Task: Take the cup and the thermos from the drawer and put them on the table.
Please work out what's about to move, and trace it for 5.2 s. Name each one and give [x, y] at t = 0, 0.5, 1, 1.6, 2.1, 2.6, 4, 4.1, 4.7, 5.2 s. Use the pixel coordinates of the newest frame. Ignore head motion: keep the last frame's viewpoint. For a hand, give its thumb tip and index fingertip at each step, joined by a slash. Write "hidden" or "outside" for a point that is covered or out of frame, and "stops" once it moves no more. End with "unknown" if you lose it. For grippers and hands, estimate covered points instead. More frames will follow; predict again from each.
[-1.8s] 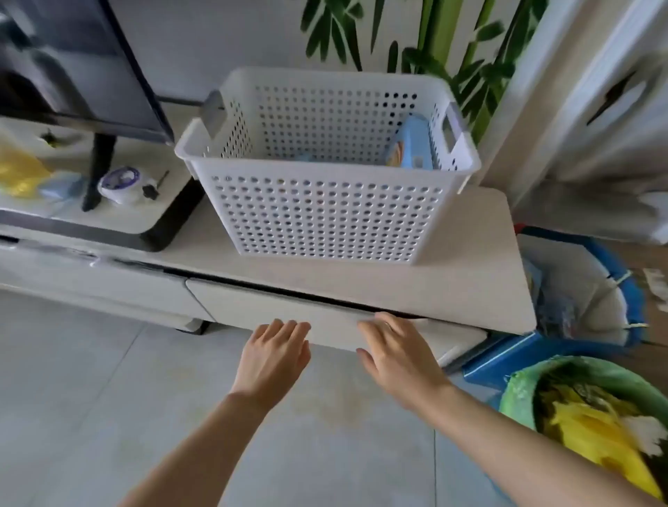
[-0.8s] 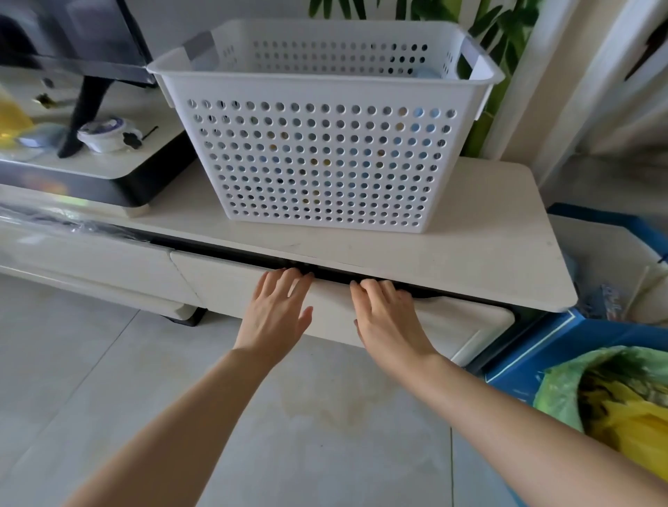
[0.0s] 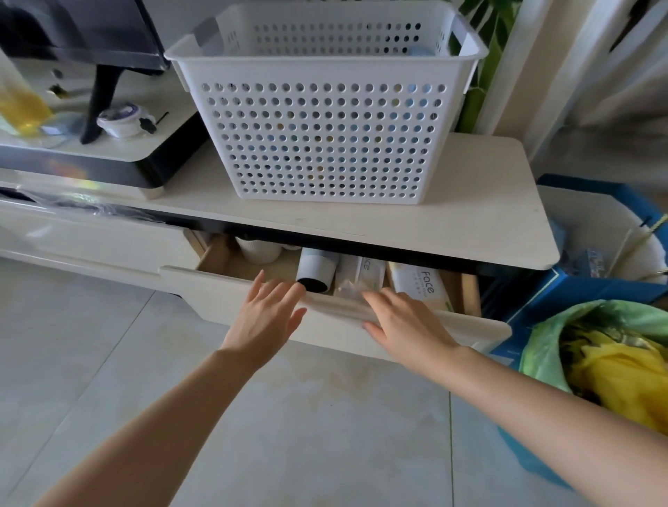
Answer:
wooden drawer with white front: [334, 304] [329, 327] [318, 343] [311, 374] [324, 362] stops
cream mug with ring handle: [259, 249] [259, 249] [259, 249] [259, 249] [259, 249] [259, 249] [220, 288] [222, 285] [218, 263] [29, 124]
white and light blue thermos: [317, 269] [317, 269] [317, 269] [317, 269] [317, 269] [317, 269] [296, 319] [295, 319] [291, 288] [225, 228]
left hand: [299, 311]/[297, 296] [286, 341]/[290, 322] [277, 375]/[281, 360] [273, 397]/[273, 384] [265, 347]/[269, 347] [271, 308]/[275, 307] [246, 313]/[254, 323] [241, 308]/[249, 317] [229, 295]/[246, 310] [134, 259]/[159, 285]
right hand: [363, 319]/[361, 291] [365, 346]/[353, 331] [355, 386]/[346, 366] [350, 424]/[345, 403] [325, 356]/[328, 341] [306, 299]/[324, 299] [266, 310]/[312, 294] [267, 312]/[311, 293] [272, 316]/[303, 253] [191, 270]/[227, 185]

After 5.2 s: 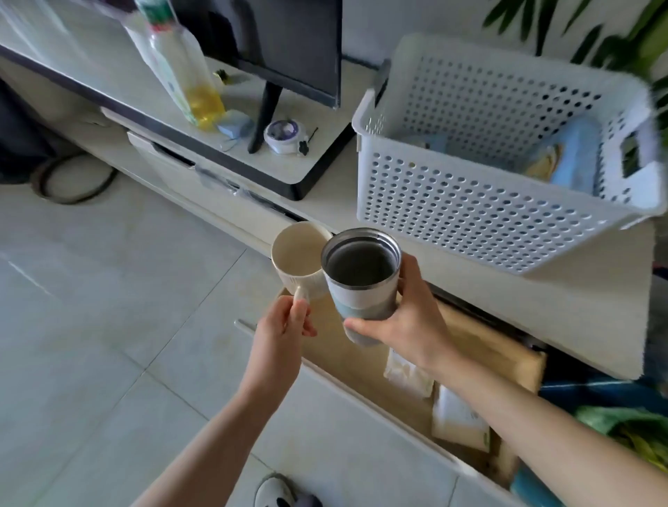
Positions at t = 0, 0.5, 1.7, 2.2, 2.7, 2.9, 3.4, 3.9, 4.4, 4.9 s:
left hand: [299, 298]/[310, 319] outside unknown

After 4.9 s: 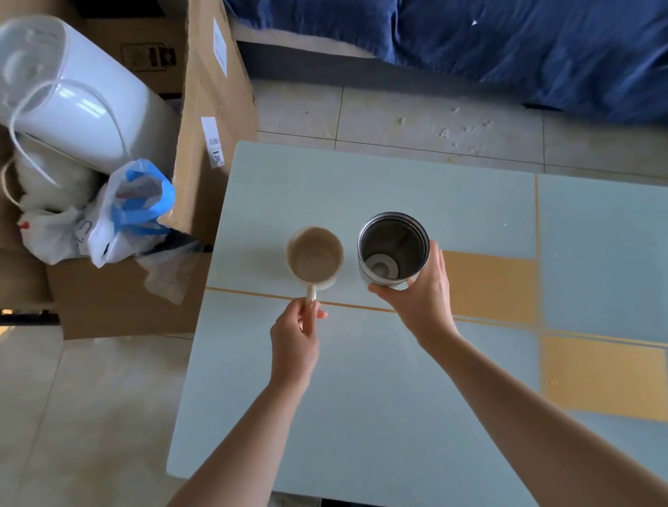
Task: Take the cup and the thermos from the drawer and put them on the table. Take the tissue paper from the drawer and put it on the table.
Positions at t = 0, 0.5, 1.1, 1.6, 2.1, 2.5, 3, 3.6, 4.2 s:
white and light blue thermos: [392, 250] [401, 265] [403, 266] [399, 268] [399, 268] [399, 268] [399, 268] hidden hidden
left hand: [310, 303]/[316, 311] [308, 306]/[313, 314] [311, 303]/[309, 305] [323, 354]/[315, 340] outside/[535, 496] outside unknown
right hand: [371, 289]/[405, 240] [379, 298]/[413, 253] [379, 301]/[410, 259] [453, 347]/[468, 304] outside outside unknown

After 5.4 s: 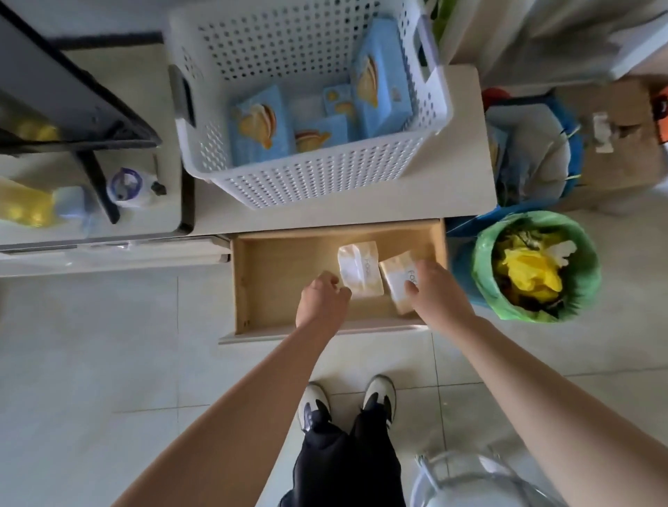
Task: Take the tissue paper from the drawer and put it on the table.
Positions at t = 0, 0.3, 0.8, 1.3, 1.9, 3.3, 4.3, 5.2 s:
puffy beige Face tissue pack: [360, 269] [360, 269] [359, 269] [352, 275] [335, 278] hidden hidden hidden
left hand: [340, 287]/[337, 278] [348, 279]/[337, 274] [369, 279]/[343, 281] [360, 287]/[341, 291] [334, 293]/[314, 286] unknown
right hand: [407, 278]/[417, 259] [406, 273]/[419, 250] [391, 279]/[419, 270] [390, 282]/[418, 281] [401, 268]/[429, 267] unknown

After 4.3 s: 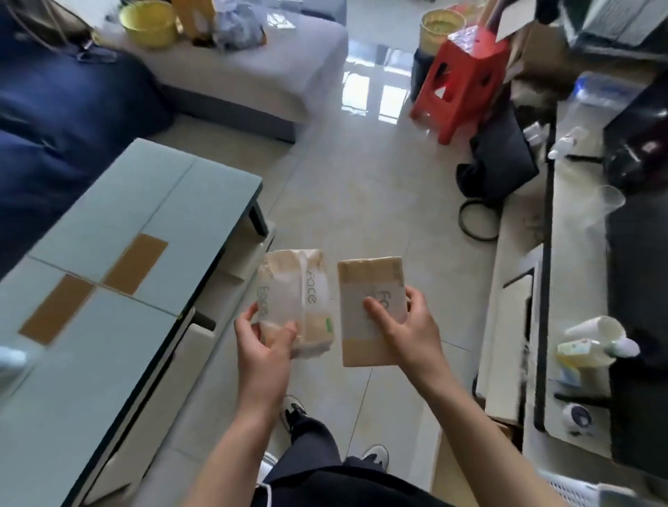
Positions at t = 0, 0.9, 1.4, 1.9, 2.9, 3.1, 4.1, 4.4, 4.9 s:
puffy beige Face tissue pack: [295, 301] [23, 304] outside outside [34, 304] [37, 292] [59, 295] [61, 295] [70, 283]
flat beige Face tissue pack: [373, 310] [91, 256] [21, 263] outside [66, 263] [69, 254] [86, 255] [82, 255] [70, 250]
left hand: [291, 320]/[264, 299] [24, 316]/outside outside outside [32, 306]/[24, 320] [38, 293]/[26, 307] [63, 300]/[51, 315] [62, 302]/[61, 311] [12, 292]/[3, 296]
right hand: [367, 299]/[391, 284] [72, 252]/[98, 242] [5, 260]/[28, 247] outside/[2, 296] [55, 264]/[76, 250] [58, 255]/[78, 241] [76, 253]/[97, 245] [75, 249]/[91, 244] [61, 240]/[63, 235]

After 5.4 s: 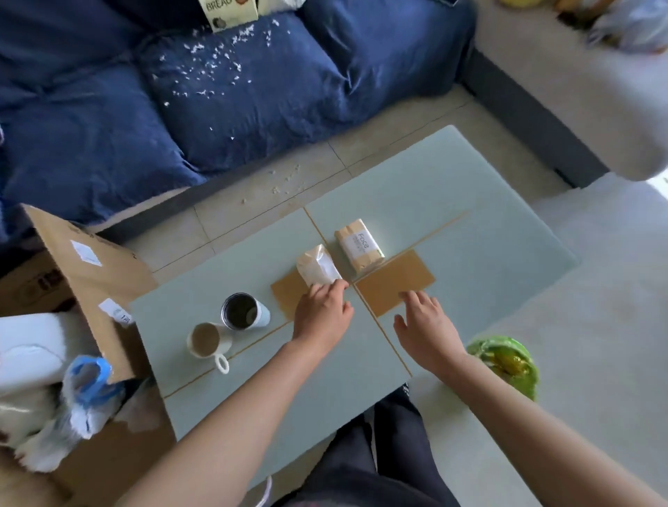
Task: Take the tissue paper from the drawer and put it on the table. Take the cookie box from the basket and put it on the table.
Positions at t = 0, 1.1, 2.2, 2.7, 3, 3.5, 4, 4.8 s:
left hand: [344, 299]/[344, 284] outside outside outside outside outside outside outside
right hand: [399, 313]/[401, 294] outside outside outside outside outside outside outside

